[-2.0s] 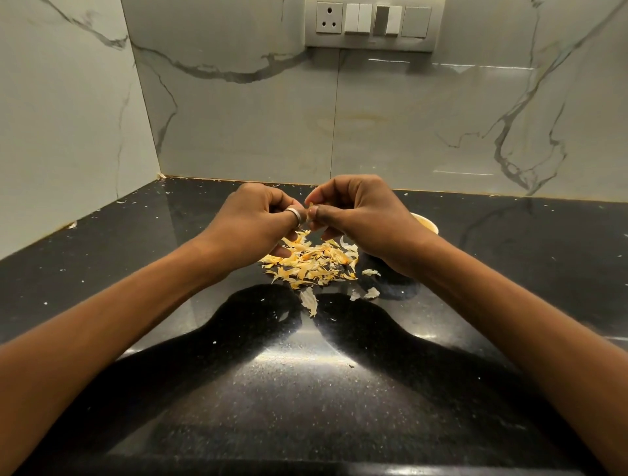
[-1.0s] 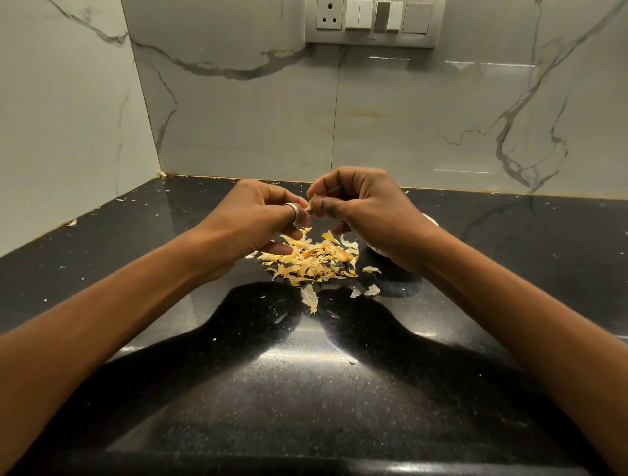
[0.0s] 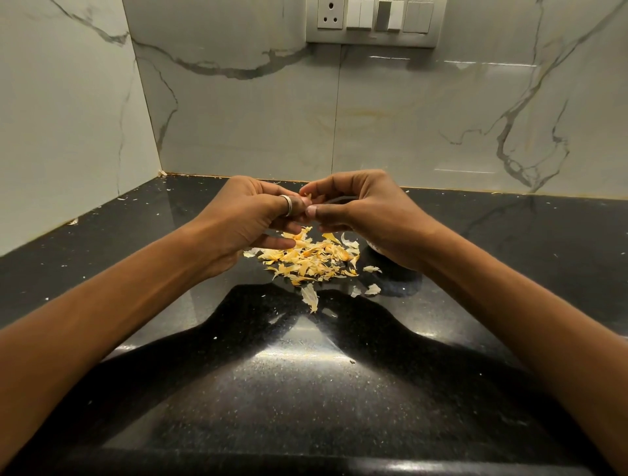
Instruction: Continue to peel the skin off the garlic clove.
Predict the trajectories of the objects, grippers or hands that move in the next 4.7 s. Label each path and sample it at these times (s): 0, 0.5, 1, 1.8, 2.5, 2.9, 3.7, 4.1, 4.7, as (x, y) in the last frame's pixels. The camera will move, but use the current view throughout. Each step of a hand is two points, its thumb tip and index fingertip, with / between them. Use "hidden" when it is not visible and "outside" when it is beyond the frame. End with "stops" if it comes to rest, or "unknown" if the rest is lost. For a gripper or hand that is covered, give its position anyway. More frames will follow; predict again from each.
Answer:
garlic clove: (309, 199) (309, 210) (315, 220) (325, 236) (320, 218) (318, 215) (316, 212) (311, 210) (309, 205)
left hand: (302, 204)/(308, 208) (305, 211)/(309, 215) (311, 227)/(299, 220) (318, 239)/(321, 234) (313, 220)/(318, 220) (309, 214)/(317, 216) (309, 210)/(313, 209) (303, 205)/(306, 210) (305, 208)/(306, 208)
right hand: (316, 214)/(304, 199) (318, 219)/(308, 214) (349, 249)/(341, 246) (337, 238)/(329, 230) (329, 222)/(321, 215) (329, 220)/(318, 213) (326, 218)/(319, 208) (320, 213)/(317, 210) (315, 211)/(311, 213)

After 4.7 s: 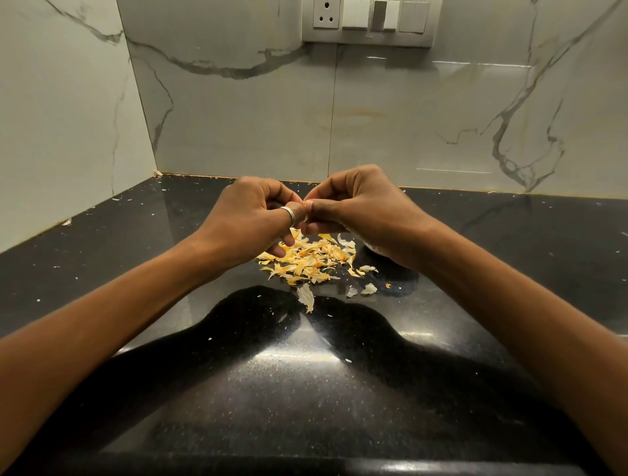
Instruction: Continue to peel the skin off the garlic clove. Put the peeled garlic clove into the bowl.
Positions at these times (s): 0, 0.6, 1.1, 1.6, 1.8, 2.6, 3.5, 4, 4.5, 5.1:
left hand: (301, 207)/(302, 207) (301, 203)/(299, 205) (299, 203)/(299, 199) (302, 202)/(299, 202) (292, 197)/(292, 202) (308, 207)/(301, 200) (310, 204)/(303, 204) (308, 204)/(302, 205) (293, 189)/(289, 204) (287, 207)/(297, 211)
right hand: (310, 211)/(307, 212) (313, 208)/(305, 201) (309, 202)/(304, 205) (310, 207)/(304, 205) (309, 203)/(305, 202) (315, 202)/(313, 203) (311, 206)/(304, 203) (314, 210)/(306, 197) (325, 207)/(316, 196) (388, 199)/(385, 198)

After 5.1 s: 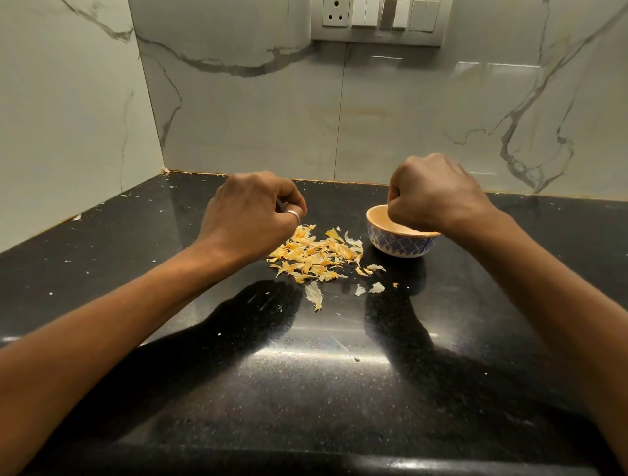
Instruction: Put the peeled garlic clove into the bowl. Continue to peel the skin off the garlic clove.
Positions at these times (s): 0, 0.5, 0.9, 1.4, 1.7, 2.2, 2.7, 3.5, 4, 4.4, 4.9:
garlic clove: hidden hidden hidden hidden hidden (316, 224) (317, 225) (315, 209) (315, 209) (314, 211) (311, 203)
left hand: (296, 205)/(306, 209) (290, 208)/(291, 208) (287, 196)/(295, 198) (292, 200)/(289, 198) (291, 201)/(290, 197) (315, 218)/(314, 215) (315, 218)/(314, 218) (304, 202)/(308, 209) stops
right hand: (397, 198)/(394, 198) (397, 204)/(391, 201) (329, 221)/(328, 220) (318, 248)/(301, 247) (322, 236)/(308, 231) (316, 221)/(314, 221) (316, 226)/(319, 225) (329, 223)/(318, 213) (318, 215)/(316, 200) (324, 218)/(312, 205) (324, 211)/(311, 197)

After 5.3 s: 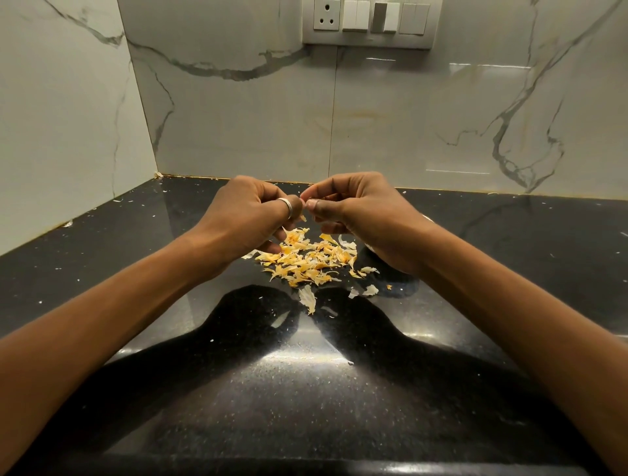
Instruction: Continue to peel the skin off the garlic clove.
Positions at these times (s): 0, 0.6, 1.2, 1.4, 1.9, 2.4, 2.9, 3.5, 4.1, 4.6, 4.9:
left hand: (296, 198)/(299, 214) (299, 210)/(302, 215) (307, 212)/(297, 217) (310, 212)/(298, 217) (308, 213)/(299, 220) (303, 213)/(295, 219) (294, 200)/(293, 210) (295, 195)/(290, 218) (294, 193)/(298, 204) (298, 205)/(297, 211) (297, 207)/(299, 216)
right hand: (314, 207)/(304, 204) (315, 206)/(308, 204) (308, 213)/(305, 213) (310, 214)/(305, 214) (308, 213)/(303, 215) (305, 214)/(300, 215) (309, 206)/(303, 204) (319, 193)/(312, 192) (313, 196)/(308, 194) (305, 211)/(302, 204) (314, 212)/(306, 207)

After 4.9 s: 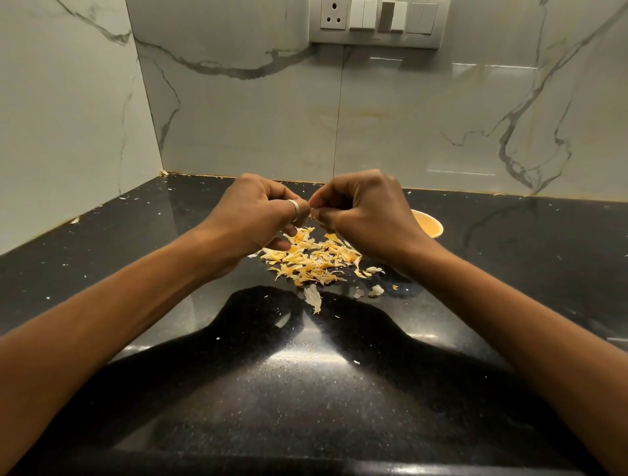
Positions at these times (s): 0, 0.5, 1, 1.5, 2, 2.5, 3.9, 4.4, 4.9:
garlic clove: (310, 209) (310, 202) (310, 202) (312, 201) (317, 188) (316, 192) (310, 205) stops
left hand: (303, 206)/(306, 215) (301, 200)/(306, 210) (302, 199)/(308, 207) (301, 199)/(307, 210) (298, 188)/(302, 210) (308, 199)/(304, 202) (309, 202)/(304, 206) (306, 193)/(304, 206) (304, 190)/(306, 204)
right hand: (320, 211)/(312, 206) (323, 211)/(313, 203) (324, 209)/(316, 204) (326, 200)/(318, 197) (326, 190)/(321, 187) (321, 197)/(317, 193) (319, 208)/(311, 207) (324, 204)/(312, 202) (319, 204)/(310, 200)

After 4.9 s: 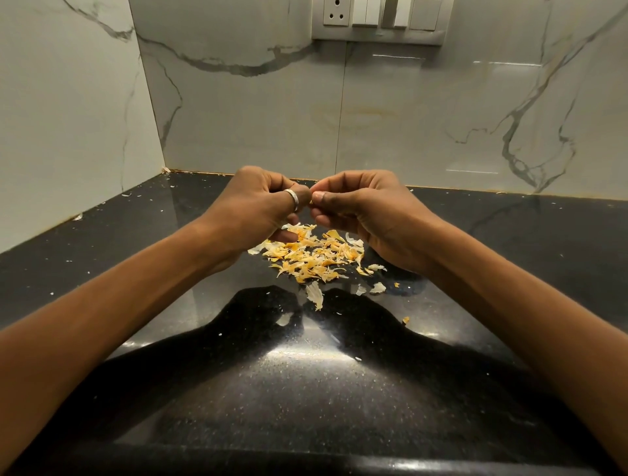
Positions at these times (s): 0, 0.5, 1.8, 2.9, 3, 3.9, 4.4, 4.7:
garlic clove: (311, 199) (318, 183) (308, 208) (316, 197) (316, 197) (316, 195) (317, 199) (313, 199)
left hand: (307, 187)/(308, 202) (309, 192)/(311, 204) (303, 214)/(306, 216) (309, 202)/(312, 201) (310, 202)/(312, 200) (309, 200)/(313, 199) (312, 201)/(313, 202) (307, 198)/(311, 204)
right hand: (321, 201)/(312, 197) (326, 186)/(321, 181) (319, 216)/(310, 209) (325, 204)/(319, 200) (325, 203)/(318, 198) (324, 204)/(317, 199) (328, 203)/(316, 201) (324, 203)/(311, 198)

